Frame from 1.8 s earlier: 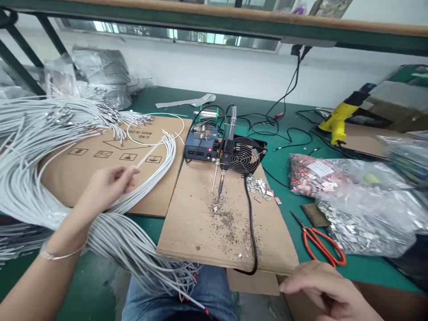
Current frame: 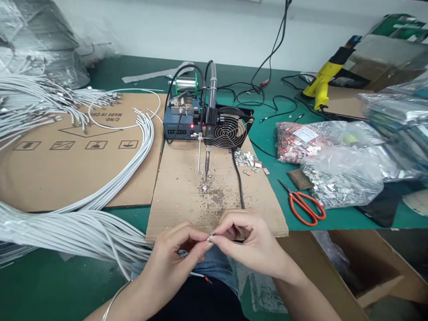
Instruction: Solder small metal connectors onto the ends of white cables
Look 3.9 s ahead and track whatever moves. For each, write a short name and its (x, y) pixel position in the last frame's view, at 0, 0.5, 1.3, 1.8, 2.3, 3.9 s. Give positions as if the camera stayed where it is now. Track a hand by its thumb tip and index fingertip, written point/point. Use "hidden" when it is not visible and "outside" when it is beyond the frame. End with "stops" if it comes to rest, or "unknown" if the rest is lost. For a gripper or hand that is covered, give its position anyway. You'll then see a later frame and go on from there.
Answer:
white cable: (209, 240) (206, 240) (199, 274) (203, 243) (212, 236) (197, 230)
red-handled scissors: (303, 203) (303, 203) (303, 203) (303, 203) (303, 203) (276, 255)
left hand: (208, 243)/(211, 249) (210, 249)/(207, 253) (212, 252)/(206, 262) (210, 249)/(198, 257) (218, 244)/(205, 251) (199, 231)/(203, 225)
right hand: (209, 242)/(214, 248) (239, 222)/(244, 238) (205, 242)/(215, 248) (204, 245)/(207, 248) (226, 218)/(230, 227) (271, 269)/(260, 227)

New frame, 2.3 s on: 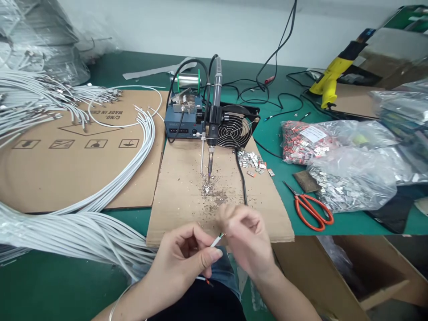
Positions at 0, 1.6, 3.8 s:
white cable: (215, 243) (199, 235) (184, 263)
red-handled scissors: (309, 207) (285, 266) (309, 212)
left hand: (221, 253)/(207, 259) (202, 238)/(205, 231) (201, 238)/(198, 248)
right hand: (231, 225)/(235, 235) (276, 278)/(265, 233) (313, 207)/(306, 202)

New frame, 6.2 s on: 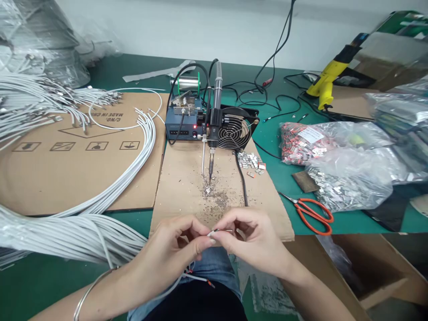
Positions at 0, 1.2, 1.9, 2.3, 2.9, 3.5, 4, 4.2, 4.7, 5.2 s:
white cable: (179, 277) (179, 222) (180, 216) stops
left hand: (214, 241)/(209, 248) (206, 187)/(205, 192) (207, 188)/(209, 194) stops
right hand: (211, 237)/(213, 239) (210, 186)/(212, 184) stops

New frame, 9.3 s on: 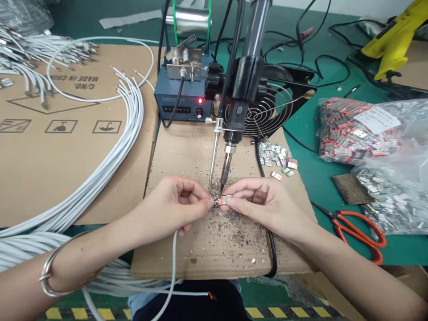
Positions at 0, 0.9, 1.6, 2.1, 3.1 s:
white cable: (175, 261) (174, 262) (176, 261) (175, 261) (171, 276)
small metal connector: (225, 200) (219, 203) (225, 200) (224, 199) (226, 212)
left hand: (214, 207)/(211, 212) (216, 209)/(212, 213) (218, 208)/(213, 214) (217, 207)/(212, 212) (220, 221)/(216, 226)
right hand: (224, 203)/(221, 200) (215, 209)/(218, 206) (222, 203)/(222, 201) (222, 203)/(221, 201) (226, 218)/(222, 215)

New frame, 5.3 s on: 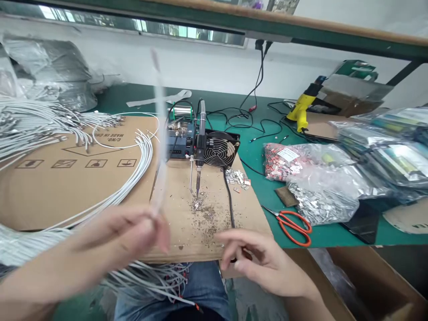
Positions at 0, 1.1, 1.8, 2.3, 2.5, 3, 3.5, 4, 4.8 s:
white cable: hidden (196, 265) (195, 262) (194, 254) (197, 255) (191, 250) (191, 247) (190, 248) (192, 255)
right hand: (231, 272)/(213, 245) (196, 268)/(196, 271) (194, 263)/(191, 266) (195, 259)/(196, 262) (197, 243)/(207, 257) (192, 253)/(194, 256) (189, 247)/(194, 254) (191, 244)/(197, 257) (191, 257)/(192, 261)

